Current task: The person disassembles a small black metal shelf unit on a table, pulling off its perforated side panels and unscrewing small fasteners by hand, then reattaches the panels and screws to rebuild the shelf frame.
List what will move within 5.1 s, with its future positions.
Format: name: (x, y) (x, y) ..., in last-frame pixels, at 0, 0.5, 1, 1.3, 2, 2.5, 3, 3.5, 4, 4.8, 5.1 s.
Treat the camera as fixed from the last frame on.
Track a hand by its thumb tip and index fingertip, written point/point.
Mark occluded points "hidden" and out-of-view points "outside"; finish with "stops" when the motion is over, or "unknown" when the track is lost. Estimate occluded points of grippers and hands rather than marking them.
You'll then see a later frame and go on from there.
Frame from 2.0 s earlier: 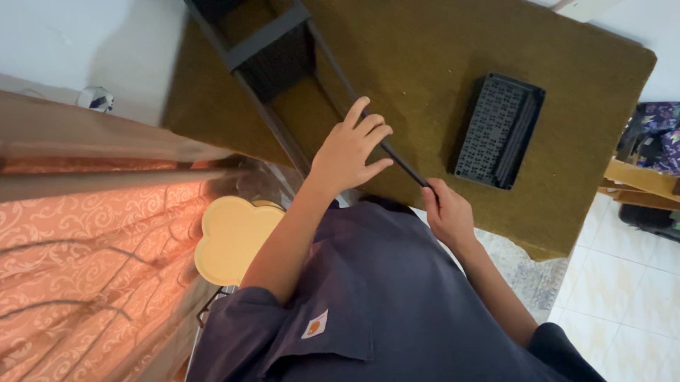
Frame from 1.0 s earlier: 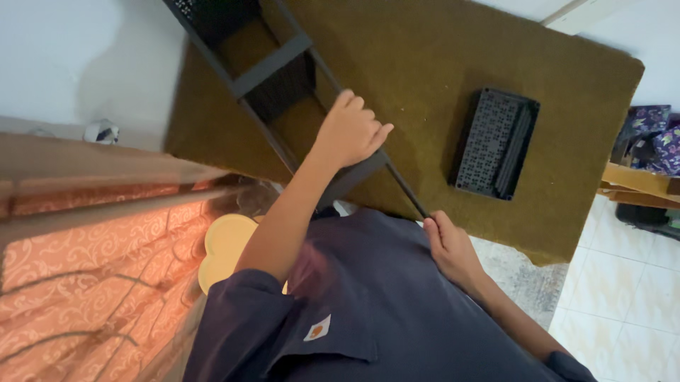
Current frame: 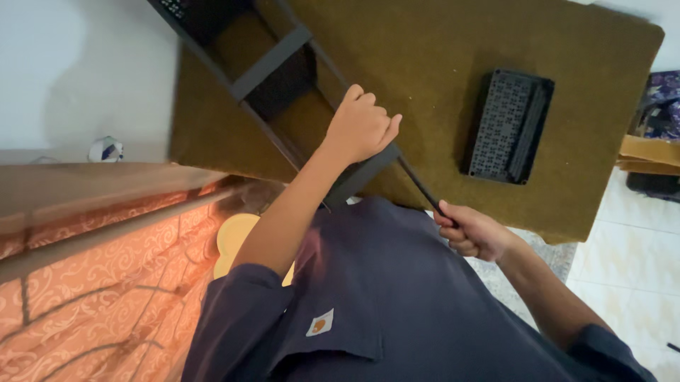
black tiered shelf frame: (276, 76) (279, 71) (277, 75) (273, 70) (294, 55) (291, 48) (280, 40) stops
black rod: (425, 193) (426, 191) (427, 205) (417, 198) (442, 132) (456, 126) (459, 123) stops
black rod: hidden hidden hidden hidden (511, 130) (518, 143) (398, 168) (402, 170) (397, 173) (401, 176) (403, 180)
left hand: (399, 118)/(373, 132) (402, 118)/(377, 131) (396, 126)/(384, 123) (345, 187)/(336, 147) (347, 142)/(345, 124) (358, 145)/(342, 114) (357, 145)/(346, 118) (361, 156)/(345, 123) (361, 156)/(347, 125) stops
right hand: (444, 201)/(454, 224) (439, 203)/(441, 223) (465, 184)/(444, 196) (508, 159)/(519, 159) (507, 163)/(515, 161) (494, 194)/(493, 188) (423, 185)/(423, 174) (421, 189)/(425, 184) (417, 186)/(425, 207) (417, 187)/(426, 207) (419, 199)/(425, 195)

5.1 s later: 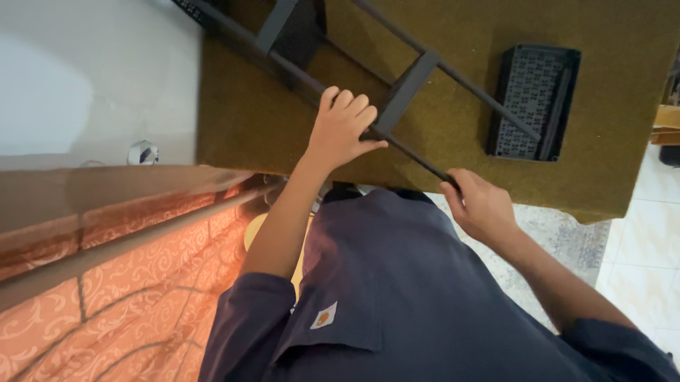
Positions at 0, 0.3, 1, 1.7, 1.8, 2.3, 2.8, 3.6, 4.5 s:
black tiered shelf frame: (292, 34) (291, 32) (290, 29) (303, 23) (308, 23) (299, 23) (301, 26) (306, 26) (345, 18)
black rod: (488, 100) (491, 98) (491, 98) (496, 96) (496, 94) (502, 86) (489, 87) (483, 82) (497, 135)
black rod: (427, 166) (428, 164) (421, 165) (431, 167) (433, 163) (426, 159) (420, 165) (420, 169) (444, 183)
left hand: (383, 145)/(371, 116) (382, 144)/(372, 114) (380, 144)/(366, 119) (380, 141)/(367, 113) (384, 144)/(367, 110) (412, 70)/(392, 48) (391, 72)/(395, 48) (401, 76)/(399, 50) (412, 104)/(403, 81)
right hand: (446, 183)/(452, 180) (443, 180)/(460, 188) (437, 176)/(447, 193) (511, 118)/(513, 122) (507, 118)/(508, 121) (491, 100)/(496, 82) (471, 93)/(483, 107) (475, 93)/(484, 110) (464, 6)/(446, 42)

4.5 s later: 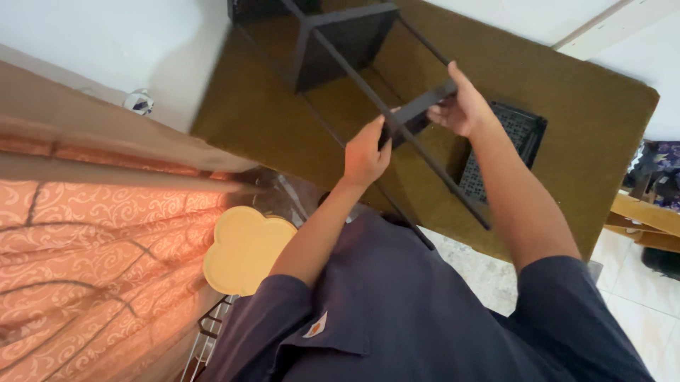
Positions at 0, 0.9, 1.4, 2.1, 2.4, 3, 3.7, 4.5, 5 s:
black tiered shelf frame: (342, 45) (327, 38) (323, 61) (323, 61) (323, 61) (318, 80) (330, 73) (321, 66) (320, 67)
black rod: (446, 178) (397, 176) (419, 193) (452, 217) (452, 217) (433, 224) (393, 237) (376, 227) (377, 224)
black rod: (405, 215) (446, 154) (440, 161) (440, 161) (440, 161) (439, 168) (415, 193) stops
black rod: hidden hidden hidden hidden (532, 167) (528, 171) (441, 167) (440, 165) (434, 166)
left hand: (389, 136)/(384, 113) (401, 253)/(411, 240) (420, 318)/(464, 299) (504, 324)/(543, 297) (477, 217)/(490, 191) (384, 138)/(392, 111) (413, 142)/(413, 116) (408, 139)/(416, 118) (414, 145)/(416, 116)
right hand: (453, 61)/(434, 88) (388, 114)/(394, 111) (380, 182)/(401, 176) (509, 186)/(509, 196) (508, 193)/(530, 182) (519, 202)/(526, 195) (457, 189)/(457, 179) (453, 187)/(456, 176) (446, 181)/(435, 192)

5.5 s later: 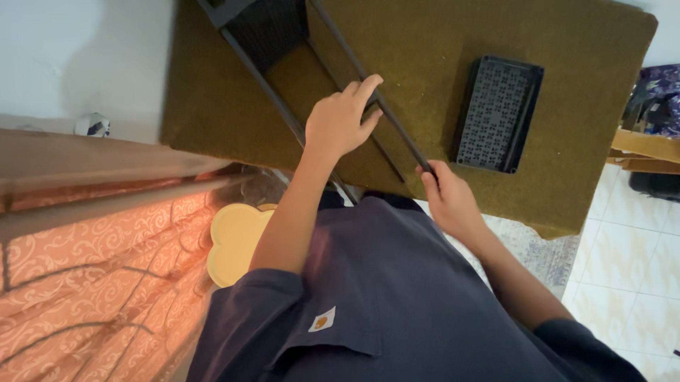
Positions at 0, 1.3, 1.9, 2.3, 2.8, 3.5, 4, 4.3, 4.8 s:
black tiered shelf frame: (262, 27) (266, 26) (264, 28) (258, 23) (263, 18) (271, 10) (297, 13) (261, 11) (261, 11)
black rod: (338, 186) (348, 181) (344, 182) (354, 175) (367, 166) (371, 160) (385, 168) hidden hidden
black rod: (386, 157) (395, 151) (391, 152) (387, 153) (400, 126) (408, 123) (417, 123) (393, 119) (393, 119)
black rod: (405, 138) (410, 133) (406, 134) (404, 147) (415, 108) (430, 104) (463, 107) (441, 101) (441, 101)
black rod: (522, 125) (522, 125) (522, 125) (522, 125) (518, 119) (486, 132) (440, 152) (440, 125) (387, 127)
left hand: (377, 113)/(376, 81) (371, 115)/(379, 78) (377, 118)/(374, 79) (367, 108)/(366, 78) (368, 69)/(366, 42) (324, 126)/(318, 97) (363, 137)/(353, 102) (395, 169)/(393, 146) (353, 164)/(354, 154)
right hand: (425, 175)/(423, 168) (420, 146)/(425, 170) (425, 147)/(428, 173) (487, 149)/(503, 144) (489, 158)/(507, 138) (495, 161)/(493, 159) (420, 190)/(426, 192) (420, 173)/(428, 174) (390, 173)/(385, 176)

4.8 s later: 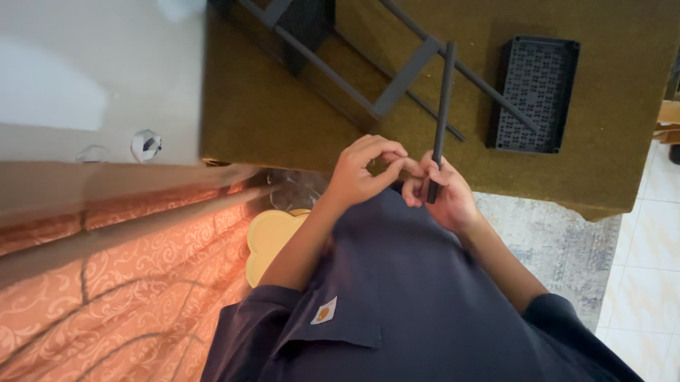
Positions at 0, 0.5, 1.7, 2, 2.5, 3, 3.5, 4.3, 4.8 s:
black tiered shelf frame: (301, 27) (301, 27) (301, 27) (301, 27) (286, 27) (284, 26) (272, 39) (283, 39) (284, 43)
black rod: (488, 89) (488, 89) (488, 89) (488, 89) (475, 91) (470, 91) (472, 87) (476, 97) (479, 101)
black rod: (442, 122) (433, 128) (408, 140) (407, 153) (406, 153) (406, 154) (430, 162) (438, 170) (437, 168)
left hand: (398, 162)/(399, 152) (396, 173)/(397, 159) (395, 181)/(397, 169) (361, 129)/(360, 111) (375, 137)/(373, 90) (368, 133)/(369, 90) (372, 145)/(371, 108) (437, 36)/(430, 24) (429, 40)/(424, 54)
right hand: (436, 168)/(429, 171) (426, 171)/(423, 174) (427, 173)/(410, 189) (429, 178)/(426, 194) (427, 174)/(438, 183) (430, 171)/(430, 184) (458, 188)/(462, 173) (491, 198)/(497, 178) (414, 183)/(430, 183)

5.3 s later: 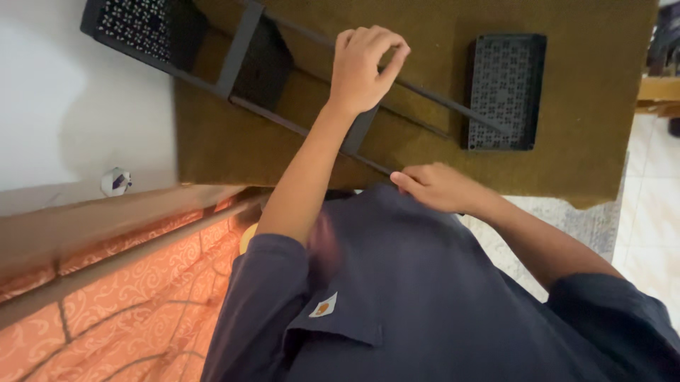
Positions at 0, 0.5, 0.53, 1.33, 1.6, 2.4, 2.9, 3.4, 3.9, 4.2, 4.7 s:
black tiered shelf frame: (255, 58) (259, 51) (259, 51) (267, 56) (267, 56) (270, 55) (271, 51) (276, 37) (273, 37) (275, 63) (281, 79)
black rod: hidden hidden hidden hidden hidden hidden hidden hidden (416, 158) (439, 141) (452, 121)
black rod: (414, 123) (421, 114) (421, 114) (418, 112) (417, 112) (416, 114) (419, 113) (428, 112) (440, 108) (449, 85) (453, 65)
black rod: (453, 105) hidden hidden hidden hidden hidden hidden (458, 94) (445, 92) (445, 57) (443, 37)
black rod: (404, 178) (419, 174) (420, 174) (420, 173) (418, 171) (416, 168) (411, 172) (413, 174) (398, 171) (422, 147) (429, 130)
black perforated tray: (506, 92) (506, 92) (506, 92) (506, 92) (506, 92) (506, 92) (506, 92) (506, 92) (541, 71) (575, 57) (572, 50)
left hand: (407, 48)/(402, 46) (400, 188)/(416, 167) (400, 185)/(417, 166) (400, 172)/(401, 171) (408, 169)/(417, 161) (404, 169)/(404, 167) (437, 192)/(432, 193) (382, 170)/(395, 121) (357, 122)/(359, 93) (376, 112)/(366, 82) (382, 108)/(366, 76)
right hand: (395, 175)/(407, 189) (351, 33)/outside (349, 34)/outside (349, 38)/(354, 45) (347, 34)/(361, 38) (349, 30)/(361, 28) (349, 27)/(365, 26) (510, 74)/(544, 54) (479, 135)/(503, 129) (519, 123)/(547, 117) (529, 86)/(594, 41)

